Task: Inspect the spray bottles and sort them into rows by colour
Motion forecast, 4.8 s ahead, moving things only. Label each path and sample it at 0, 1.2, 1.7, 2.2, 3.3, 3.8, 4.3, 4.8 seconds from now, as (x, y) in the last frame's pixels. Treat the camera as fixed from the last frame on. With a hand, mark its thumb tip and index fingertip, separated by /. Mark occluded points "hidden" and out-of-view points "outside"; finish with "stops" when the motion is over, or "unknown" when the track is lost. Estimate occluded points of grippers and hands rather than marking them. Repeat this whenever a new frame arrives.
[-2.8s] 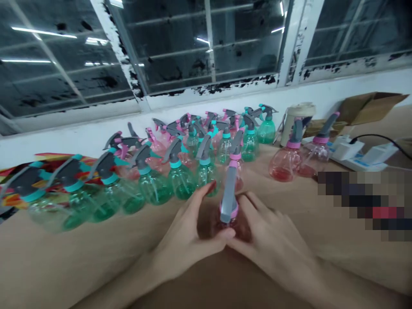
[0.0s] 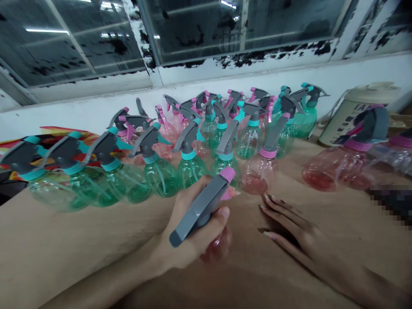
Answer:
left hand: (224, 209)/(228, 202) (222, 214)/(229, 210) (222, 212)/(233, 211) (228, 209)/(230, 203) (226, 199)/(229, 187) (228, 204)/(232, 184) (229, 207)/(228, 201) (231, 211)/(231, 190)

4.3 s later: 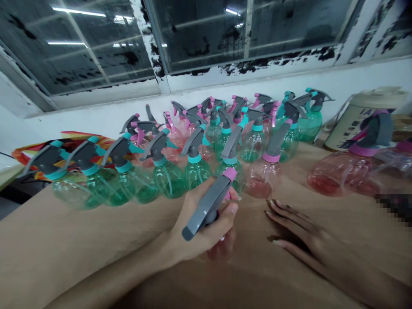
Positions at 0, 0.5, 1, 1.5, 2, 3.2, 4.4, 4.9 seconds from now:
pink spray bottle with grey trigger: (216, 221) (216, 224) (260, 239) (329, 194) (304, 162) (302, 165) stops
pink spray bottle with grey trigger: (346, 162) (346, 162) (346, 162) (346, 162) (346, 162) (369, 186) (193, 238) (201, 227)
left hand: (233, 207)/(232, 202) (235, 211)/(235, 192) (298, 235)/(277, 197) (300, 258)/(297, 219) (276, 252)/(287, 236) (282, 250)/(286, 236) (199, 217)/(202, 201) (221, 202)/(217, 201)
right hand: (280, 243)/(270, 213) (279, 239)/(269, 215) (247, 281)/(253, 223) (331, 216)/(332, 187) (302, 168)/(307, 157) (369, 187)/(382, 177) (226, 265)/(222, 226) (243, 252)/(233, 222)

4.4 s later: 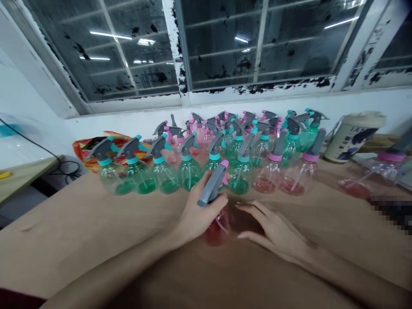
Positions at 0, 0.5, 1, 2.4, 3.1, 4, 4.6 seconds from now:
pink spray bottle with grey trigger: (216, 210) (224, 200) (224, 197) stops
left hand: (222, 194)/(224, 183) (240, 182)/(236, 182) (233, 185)/(234, 180) (235, 181)/(234, 182) (231, 180)/(236, 174) (232, 180)/(234, 181) (233, 180)/(234, 177)
right hand: (240, 236)/(236, 210) (253, 234)/(244, 211) (254, 231)/(246, 210) (255, 224)/(250, 205) stops

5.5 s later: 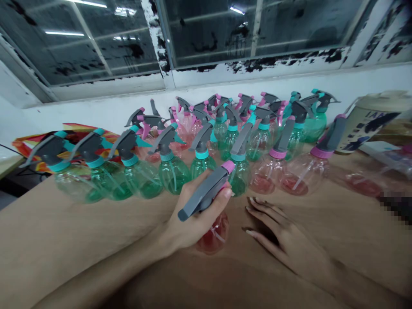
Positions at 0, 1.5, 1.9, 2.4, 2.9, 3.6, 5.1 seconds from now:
pink spray bottle with grey trigger: (210, 216) (211, 217) (208, 220) (209, 217) (252, 236) (370, 171) (351, 163)
pink spray bottle with grey trigger: (389, 168) (389, 168) (389, 168) (389, 168) (389, 168) (389, 168) outside
left hand: (226, 191)/(226, 193) (222, 202)/(226, 201) (227, 198)/(224, 200) (229, 202)/(228, 185) (275, 249)/(264, 194) (249, 244)/(263, 216) (249, 229)/(256, 212)
right hand: (254, 234)/(248, 209) (254, 234)/(247, 209) (253, 233)/(246, 210) (237, 251)/(233, 210) (234, 263)/(242, 230) (361, 187)/(372, 168) outside

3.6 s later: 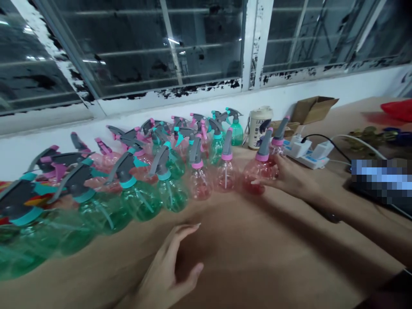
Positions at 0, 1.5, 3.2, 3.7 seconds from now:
pink spray bottle with grey trigger: (259, 167) (252, 162) stops
pink spray bottle with grey trigger: (276, 148) (287, 149) hidden (106, 269)
left hand: (190, 262)/(195, 229) (189, 247)/(191, 227) unknown
right hand: (257, 179)/(262, 163) (286, 144)/(291, 140) (188, 258)/(180, 236) (192, 255)/(181, 235)

